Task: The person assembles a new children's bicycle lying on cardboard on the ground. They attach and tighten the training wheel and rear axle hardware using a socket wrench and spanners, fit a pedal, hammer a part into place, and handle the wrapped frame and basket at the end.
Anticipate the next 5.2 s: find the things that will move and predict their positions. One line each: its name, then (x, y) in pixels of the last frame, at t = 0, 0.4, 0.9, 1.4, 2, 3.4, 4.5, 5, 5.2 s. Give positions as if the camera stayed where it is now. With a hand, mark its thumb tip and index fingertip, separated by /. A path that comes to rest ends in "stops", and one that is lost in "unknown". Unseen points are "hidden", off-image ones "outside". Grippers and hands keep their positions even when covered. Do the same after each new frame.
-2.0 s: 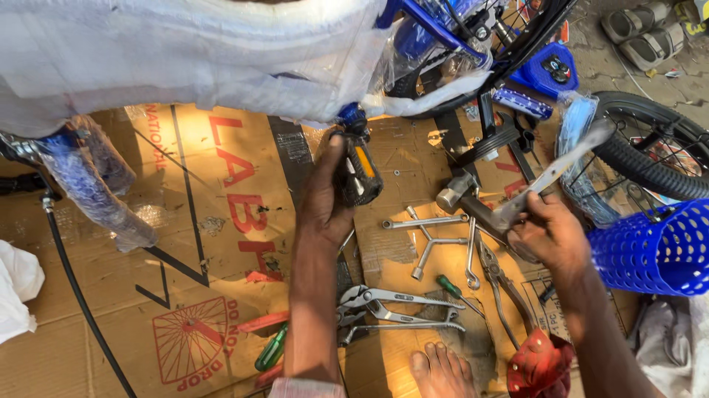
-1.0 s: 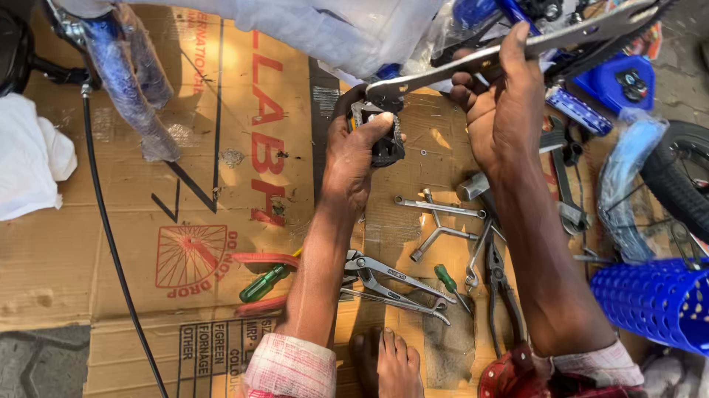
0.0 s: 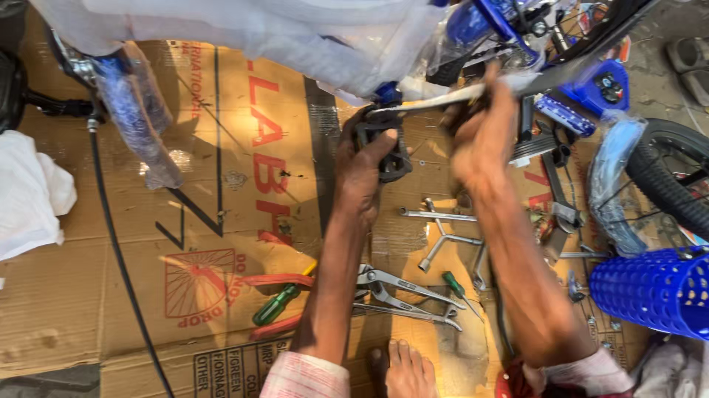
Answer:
long flat pedal spanner: (482, 91) (245, 141) (467, 109) (478, 155) (480, 151) (473, 61) (471, 63) (474, 110) (478, 106)
black bicycle pedal: (382, 149) (387, 148) (383, 150) (384, 149) (379, 119) (385, 150) stops
left hand: (394, 137)/(378, 110) (392, 150)/(378, 120) (391, 133)/(379, 109) (392, 123)/(345, 87) (419, 145)/(425, 142) (394, 140)/(394, 136) (392, 143)/(376, 136) (393, 142)/(372, 112) (396, 138)/(373, 106)
right hand: (497, 64)/(475, 88) (270, 148)/(271, 143) (497, 88)/(487, 94) (463, 150)/(468, 157) (506, 149)/(538, 138) (502, 36)/(485, 60) (488, 46)/(478, 47) (508, 90)/(485, 99) (506, 86)/(488, 97)

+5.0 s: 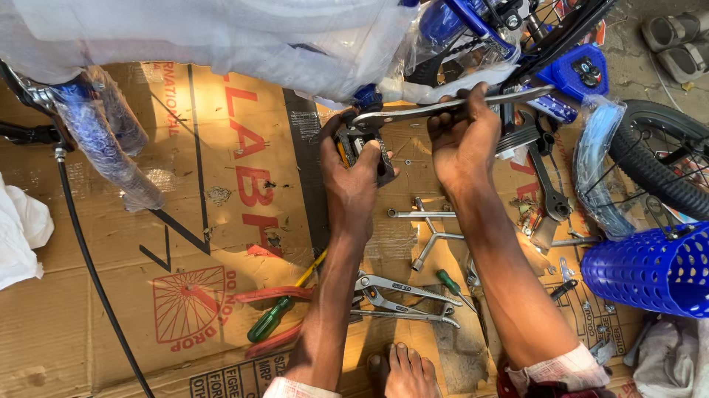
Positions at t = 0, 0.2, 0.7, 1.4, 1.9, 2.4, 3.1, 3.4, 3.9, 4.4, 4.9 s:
long flat pedal spanner: (454, 106) (458, 102) (458, 93) (177, 54) (446, 105) (269, 48) (262, 78) (477, 69) (436, 114) (425, 77) (222, 173)
black bicycle pedal: (366, 155) (367, 152) (367, 151) (371, 150) (366, 153) (367, 151) (368, 149) (365, 150) (365, 152) (366, 152) (344, 177)
left hand: (374, 146)/(351, 116) (377, 142)/(351, 111) (379, 145)/(353, 116) (374, 138)/(369, 121) (377, 140)/(354, 115) (374, 151)/(370, 130) (372, 137)/(357, 119) (376, 141)/(357, 123) (377, 141)/(361, 123) (378, 141)/(363, 126) (350, 171)/(345, 158)
right hand: (486, 84)/(464, 94) (483, 81)/(466, 92) (468, 80)/(465, 82) (229, 129)/(221, 79) (475, 86)/(458, 98) (277, 82)/(285, 64) (236, 136)/(247, 100) (498, 47)/(494, 42) (458, 93)/(453, 96) (451, 14)/(454, 49) (212, 180)/(215, 171)

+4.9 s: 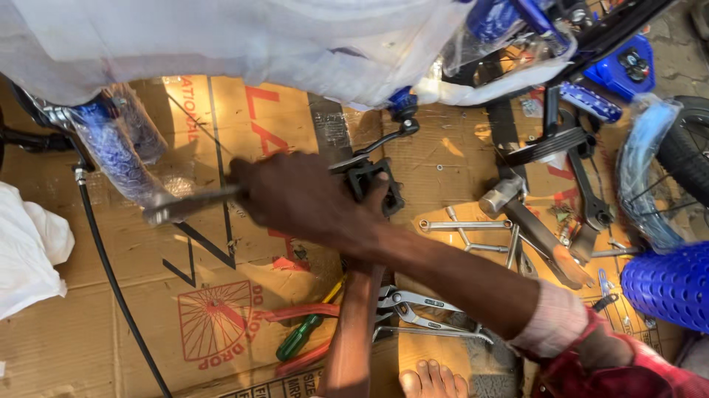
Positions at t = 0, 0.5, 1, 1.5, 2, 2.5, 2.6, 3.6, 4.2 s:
long flat pedal spanner: (249, 188) (576, 26) (403, 26) (385, 68) (372, 27) (375, 25) (374, 24) (356, 10) (360, 13)
black bicycle pedal: (376, 188) (418, 158) (420, 164) (422, 170) (417, 167) (417, 169) (418, 169) (418, 172) (422, 173)
long screwdriver with green handle and yellow shaft: (316, 317) (316, 317) (316, 317) (309, 304) (301, 291) (293, 277) (320, 275) (527, 154) (502, 118)
red-handled pliers: (308, 332) (308, 332) (308, 332) (308, 332) (308, 332) (348, 318) (346, 312) (315, 300) (315, 300)
left hand: (383, 183)/(375, 166) (434, 156)/(407, 144) (427, 140)/(397, 115) (407, 99)/(400, 125) (408, 98)/(398, 127) (404, 98)/(396, 128) (405, 100)/(397, 128) (406, 108)/(402, 135) (407, 107)/(400, 142)
right hand: (239, 197)/(241, 186) (531, 11)/(524, 16) (368, 35)/(397, 57) (435, 216)/(426, 205) (360, 304)/(341, 285) (346, 275)/(333, 257) (374, 286)/(359, 270) (535, 173)/(521, 161) (514, 138)/(496, 127)

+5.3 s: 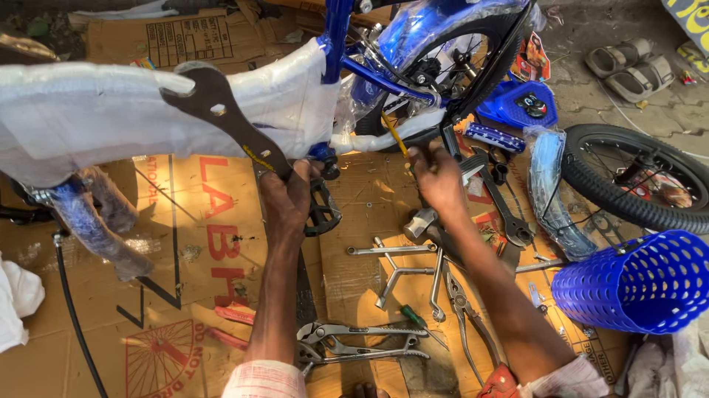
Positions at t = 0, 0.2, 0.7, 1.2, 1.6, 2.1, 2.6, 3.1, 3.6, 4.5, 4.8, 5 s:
long flat pedal spanner: (233, 122) (243, 120) (257, 117) (240, 225) (150, 252) (371, 126) (380, 160) (349, 140) (197, 215) (214, 197) (402, 124) (398, 146)
left hand: (306, 163)/(316, 172) (307, 165)/(316, 173) (331, 193)/(332, 190) (309, 193)/(337, 188) (317, 189)/(335, 189) (331, 184)/(327, 187) (327, 187)/(328, 195) (326, 184)/(331, 185) (313, 190)/(338, 185) (327, 184)/(328, 184) stops
right hand: (410, 151)/(416, 147) (375, 145)/(379, 124) (214, 122)/(245, 152) (201, 234)/(208, 236) (110, 278)/(101, 280) (430, 55)/(406, 78) (416, 112)/(405, 126) (358, 87)/(366, 111) (174, 211)/(184, 212) (184, 211)/(183, 224) (431, 79)/(413, 108) (436, 95)/(417, 122)

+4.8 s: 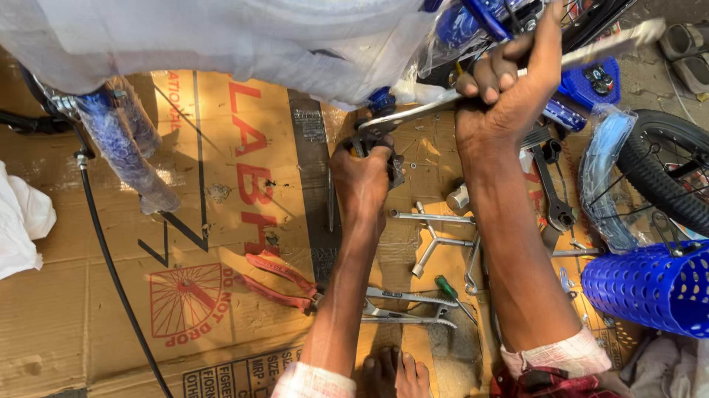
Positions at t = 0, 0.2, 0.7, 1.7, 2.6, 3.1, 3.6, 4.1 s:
long flat pedal spanner: (498, 77) (475, 103) (474, 98) (250, 140) (199, 194) (498, 61) (494, 71) (483, 75)
left hand: (389, 142)/(380, 140) (388, 141)/(381, 138) (389, 132)/(380, 142) (385, 132)/(406, 129) (382, 134)/(389, 131) (386, 138)/(380, 137) stops
right hand: (559, 26)/(517, 59) (542, 48)/(508, 78) (536, 46)/(499, 93) (230, 133)/(236, 133) (156, 210)/(142, 201) outside (594, 19)/(550, 28) (591, 27)/(533, 30)

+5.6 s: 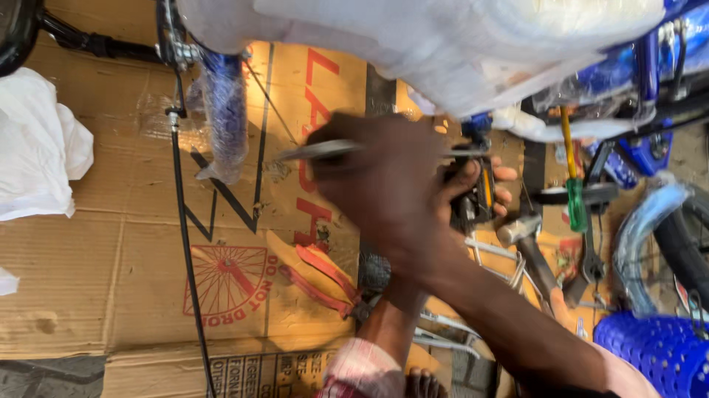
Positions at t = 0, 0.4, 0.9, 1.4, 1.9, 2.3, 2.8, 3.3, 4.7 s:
long flat pedal spanner: (371, 151) (368, 173) (279, 211) (598, 135) (548, 159) (552, 158) (564, 158) (569, 147) (565, 126)
black bicycle pedal: (470, 193) (462, 188) (461, 185) (448, 179) (435, 171) (446, 187) (455, 183) (459, 186) hidden
left hand: (465, 169)/(490, 164) (469, 165)/(482, 157) (481, 166)/(475, 159) (467, 166)/(442, 175) (456, 166)/(436, 163) (468, 168)/(430, 169) (477, 164)/(451, 170) (487, 162)/(476, 152) (470, 167)/(445, 157)
right hand: (309, 148)/(307, 145) (275, 164)/(282, 173) (195, 238)/(218, 218) outside/(687, 91) (677, 148)/(621, 157) (655, 132)/(623, 158) (653, 134)/(646, 173) (567, 101)/(553, 110) (506, 115)/(505, 126)

